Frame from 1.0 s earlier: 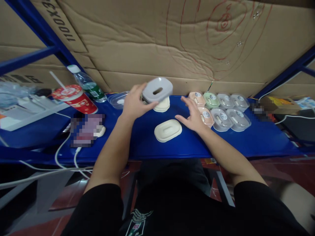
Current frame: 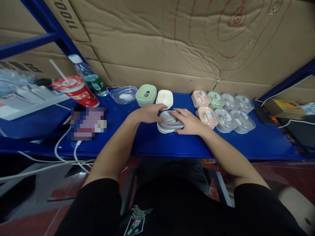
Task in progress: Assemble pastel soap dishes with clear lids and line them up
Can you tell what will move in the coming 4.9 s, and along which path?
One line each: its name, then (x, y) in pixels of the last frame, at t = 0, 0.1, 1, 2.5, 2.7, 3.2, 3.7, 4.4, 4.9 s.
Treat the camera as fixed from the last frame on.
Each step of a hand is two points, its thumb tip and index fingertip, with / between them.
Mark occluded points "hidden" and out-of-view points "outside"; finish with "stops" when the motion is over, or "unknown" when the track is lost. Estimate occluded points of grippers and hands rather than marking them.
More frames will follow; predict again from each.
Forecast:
grey slotted soap dish tray: (170, 121) (171, 118) (172, 119) (172, 119) (173, 119) (174, 120) (173, 120) (173, 120) (175, 116)
clear soap dish lid: (124, 94) (124, 94) (124, 94) (123, 93) (124, 93) (160, 86) (173, 116) (173, 117) (175, 113)
left hand: (166, 122)/(170, 110) (165, 119)/(170, 108) (165, 121)/(174, 112) (133, 96)/(129, 96) (132, 96)/(130, 97) (158, 92)/(152, 79) (175, 105)/(176, 107) (169, 109)/(168, 113) (172, 110)/(169, 111)
right hand: (176, 131)/(167, 113) (176, 130)/(170, 111) (173, 131)/(170, 108) (173, 131)/(171, 109) (173, 131)/(172, 109) (176, 115)/(186, 91) (174, 128)/(172, 105) (173, 127)/(174, 108) (185, 117)/(179, 105)

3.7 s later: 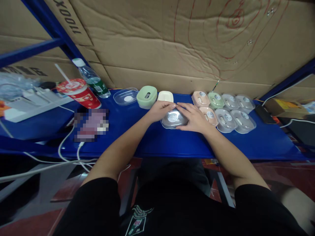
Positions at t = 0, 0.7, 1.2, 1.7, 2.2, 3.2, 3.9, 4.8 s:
grey slotted soap dish tray: (174, 121) (174, 120) (176, 116) (178, 114) (185, 100) stops
clear soap dish lid: (174, 116) (174, 117) (176, 113) (178, 111) (186, 98) stops
cream soap dish base: (165, 97) (165, 97) (165, 97) (165, 97) (164, 97) (168, 129) stops
green slotted soap dish tray: (147, 96) (147, 96) (147, 96) (147, 96) (147, 96) (148, 95) (157, 89) (168, 122)
left hand: (175, 105)/(177, 108) (170, 110)/(168, 113) (172, 111)/(169, 112) (173, 109)/(173, 115) (171, 111)/(169, 101) (149, 90)/(148, 89) (156, 99)/(148, 83) (165, 129)/(172, 115)
right hand: (174, 128)/(172, 105) (174, 127)/(174, 108) (186, 117)/(180, 106) (175, 125)/(173, 110) (177, 119)/(175, 109) (174, 139)/(168, 122) (174, 124)/(176, 102) (174, 134)/(167, 115)

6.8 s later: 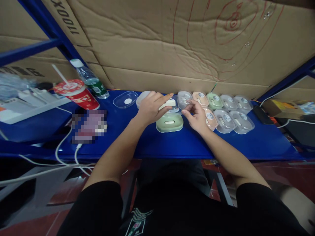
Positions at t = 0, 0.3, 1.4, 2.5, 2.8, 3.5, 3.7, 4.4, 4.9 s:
green slotted soap dish tray: (169, 123) (169, 123) (173, 122) (184, 121) (189, 118) stops
clear soap dish lid: (168, 105) (172, 110) (173, 119) (185, 118) (190, 116) stops
cream soap dish base: (168, 105) (168, 105) (168, 105) (166, 105) (165, 115) (162, 125) (162, 126) (164, 127) hidden
grey slotted soap dish tray: (143, 100) (143, 100) (143, 100) (143, 100) (143, 100) (148, 99) (147, 99) (160, 110) (166, 124)
left hand: (172, 108)/(173, 95) (174, 125)/(176, 97) (169, 132)/(174, 111) (172, 126)/(172, 111) (171, 122)/(166, 119) (158, 107)/(153, 98) (155, 109)/(149, 103) (159, 121)/(157, 98) (164, 140)/(168, 116)
right hand: (182, 111)/(184, 101) (184, 106)/(182, 103) (179, 117)/(178, 112) (176, 123)/(173, 115) (182, 122)/(174, 114) (168, 133)/(162, 127) (168, 133)/(163, 126) (175, 120)/(171, 108) (173, 126)/(168, 121)

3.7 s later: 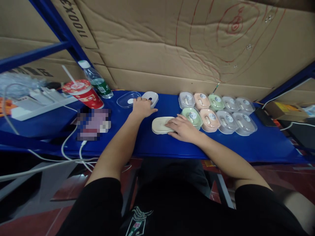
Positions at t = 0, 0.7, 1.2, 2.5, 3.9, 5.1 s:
grey slotted soap dish tray: (149, 100) (162, 110) (167, 124) (166, 121) (161, 126) (173, 110)
clear soap dish lid: (128, 100) (128, 100) (128, 100) (129, 100) (161, 122) (174, 107)
left hand: (157, 109)/(151, 104) (160, 121)/(159, 98) (165, 139)/(170, 117) (147, 102)/(139, 97) (165, 115)/(156, 119) (169, 104)/(164, 95)
right hand: (169, 133)/(164, 126) (176, 120)/(173, 108) (174, 126)/(170, 121) (177, 126)/(168, 123) (166, 132)/(166, 115) (176, 121)/(176, 108)

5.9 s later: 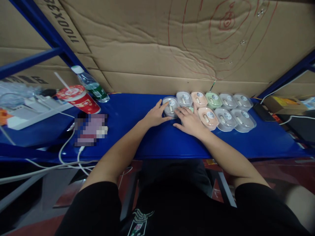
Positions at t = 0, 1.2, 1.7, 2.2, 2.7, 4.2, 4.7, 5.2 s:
cream soap dish base: hidden hidden hidden hidden hidden (165, 111) (156, 102) (155, 106)
grey slotted soap dish tray: (170, 109) (169, 119) (167, 118) (168, 118) (168, 111) (171, 111) (170, 112) (169, 111)
clear soap dish lid: (170, 106) (170, 106) (147, 100) (143, 101) (136, 99) stops
left hand: (171, 119)/(168, 102) (164, 111)/(167, 97) (144, 98)/(140, 96) (145, 104)/(138, 102) (149, 95)/(149, 102) (169, 114)/(161, 116) (160, 113)/(157, 114) (155, 107)/(151, 104)
right hand: (174, 123)/(173, 111) (176, 114)/(173, 105) (169, 124)/(167, 113) (171, 127)/(168, 125) (171, 121)/(168, 118) (171, 120)/(176, 124) (169, 126)/(169, 123) (166, 132)/(162, 123)

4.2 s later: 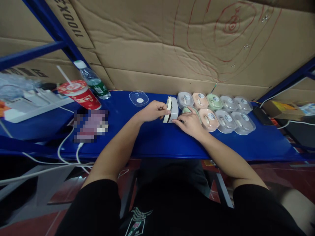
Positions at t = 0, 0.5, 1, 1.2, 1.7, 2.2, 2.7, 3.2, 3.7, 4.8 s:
cream soap dish base: (167, 110) (158, 101) (157, 105) (157, 105) (154, 107) (167, 89) (170, 90) (164, 107) (164, 107) (164, 104)
grey slotted soap dish tray: (174, 110) (173, 111) (171, 110) (171, 110) (171, 110) (171, 110) (152, 103) (146, 103) (148, 99) (148, 102)
clear soap dish lid: (139, 98) (139, 98) (139, 98) (139, 98) (129, 97) (121, 99) stops
left hand: (171, 113)/(163, 115) (162, 112)/(158, 113) (157, 106)/(153, 102) (152, 103)/(148, 100) (138, 102)/(139, 100) (156, 107)/(153, 99) (154, 111)/(155, 111) (152, 112)/(143, 111) (147, 98)/(142, 87) (144, 99)/(138, 97)
right hand: (173, 119)/(177, 124) (170, 125)/(170, 123) (167, 131)/(163, 122) (164, 129)/(160, 119) (158, 116)/(159, 114) (170, 103)/(169, 104) (171, 101)/(170, 100) (159, 108)/(163, 118) (160, 116)/(162, 111) (165, 115)/(170, 104)

